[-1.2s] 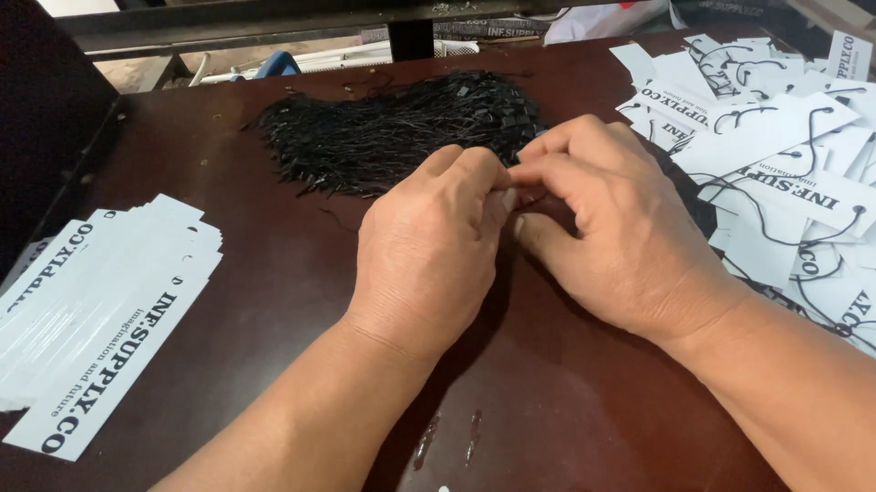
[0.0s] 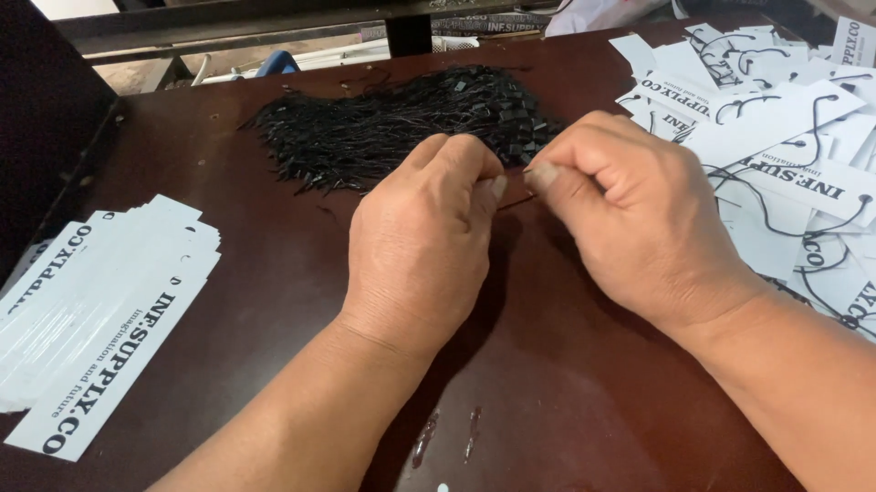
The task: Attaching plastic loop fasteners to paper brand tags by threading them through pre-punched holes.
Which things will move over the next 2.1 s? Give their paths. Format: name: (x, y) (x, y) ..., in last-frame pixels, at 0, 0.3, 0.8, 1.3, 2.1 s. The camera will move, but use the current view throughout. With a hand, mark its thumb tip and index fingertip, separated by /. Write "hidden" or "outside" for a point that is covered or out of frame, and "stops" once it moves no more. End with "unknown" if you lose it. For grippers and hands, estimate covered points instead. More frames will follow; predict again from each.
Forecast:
black string loop fastener: (515, 171) (539, 187) (525, 194) (518, 195) (502, 195)
left hand: (485, 184)/(486, 188) (454, 175)/(458, 183) (467, 173)/(474, 166) (499, 178)/(494, 159) (486, 189)/(502, 169)
right hand: (540, 169)/(542, 190) (598, 144)/(584, 167) (583, 141)/(579, 136) (518, 198)/(516, 193) (511, 202)/(518, 206)

